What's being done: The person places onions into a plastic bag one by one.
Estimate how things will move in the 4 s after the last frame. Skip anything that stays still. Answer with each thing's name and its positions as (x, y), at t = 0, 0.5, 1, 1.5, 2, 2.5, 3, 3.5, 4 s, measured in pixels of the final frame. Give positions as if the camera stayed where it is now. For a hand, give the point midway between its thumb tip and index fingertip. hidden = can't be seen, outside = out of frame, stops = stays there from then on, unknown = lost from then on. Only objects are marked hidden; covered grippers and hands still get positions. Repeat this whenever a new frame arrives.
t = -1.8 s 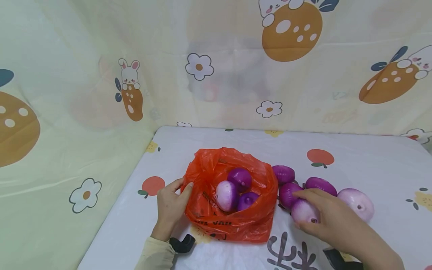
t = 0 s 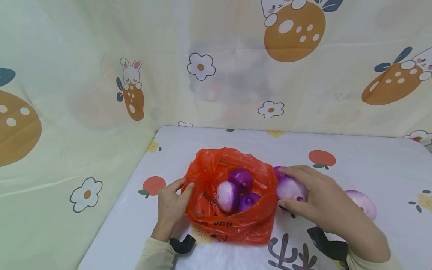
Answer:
white and purple onion: (292, 191) (280, 188) (270, 188) (263, 187) (254, 192) (250, 194) (247, 190) (250, 184) (252, 182)
right hand: (283, 185) (272, 182) (263, 181) (259, 179) (251, 184) (248, 187) (249, 185) (252, 186) (255, 182)

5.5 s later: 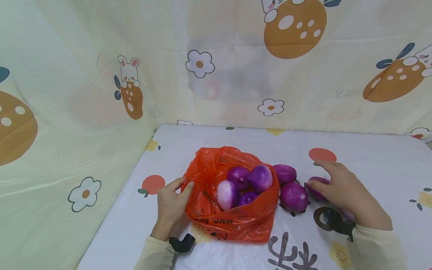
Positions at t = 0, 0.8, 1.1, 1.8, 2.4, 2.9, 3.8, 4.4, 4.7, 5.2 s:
oval dark purple onion: (321, 188) (325, 188) (323, 185) (320, 181) (318, 173) (310, 170) (291, 169) (277, 173) (272, 174) (258, 178)
right hand: (315, 172) (329, 179) (322, 181) (318, 178) (315, 170) (306, 168) (289, 167) (275, 171) (270, 173) (257, 178)

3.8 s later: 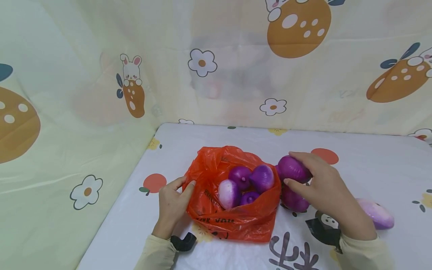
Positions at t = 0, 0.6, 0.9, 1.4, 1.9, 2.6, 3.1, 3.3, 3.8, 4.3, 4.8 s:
oval dark purple onion: (294, 170) (279, 172) (274, 174) (260, 178) (245, 183) (238, 191) (239, 197) (238, 198) (226, 215) stops
right hand: (291, 167) (277, 171) (272, 173) (259, 177) (246, 183) (238, 192) (237, 195) (237, 195) (238, 195) (243, 190) (260, 179)

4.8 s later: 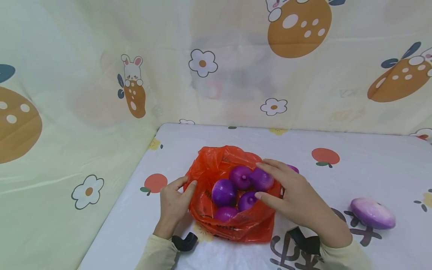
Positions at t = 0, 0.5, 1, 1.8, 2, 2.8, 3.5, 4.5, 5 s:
large pale purple onion: (373, 213) (373, 213) (373, 213) (373, 213) (381, 221) (372, 212) (358, 195) (329, 178) (313, 173)
right hand: (261, 179) (298, 173) (316, 179) (360, 203) (365, 210) (357, 203) (344, 185) (316, 173) (302, 167)

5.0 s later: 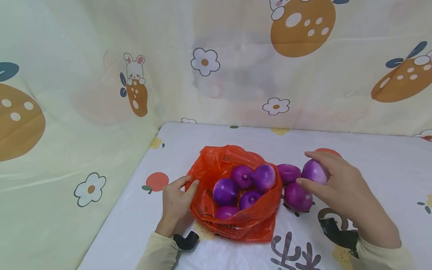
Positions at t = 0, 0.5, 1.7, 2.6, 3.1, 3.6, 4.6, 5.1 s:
large pale purple onion: (315, 173) (299, 169) (254, 180) (245, 180) stops
right hand: (304, 167) (289, 164) (247, 176) (244, 179) (260, 170) (283, 172) (288, 179) (288, 184)

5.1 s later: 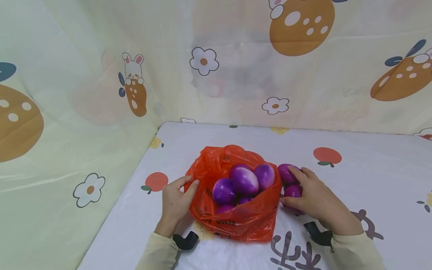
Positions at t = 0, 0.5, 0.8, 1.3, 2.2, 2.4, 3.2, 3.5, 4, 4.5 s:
round dark purple onion: (294, 197) (298, 189) (302, 184) (302, 179) (297, 175) (292, 174) (274, 172) (265, 174) (252, 180) (240, 183)
right hand: (288, 183) (292, 180) (295, 177) (296, 174) (292, 169) (287, 167) (270, 166) (261, 168) (249, 172) (237, 178)

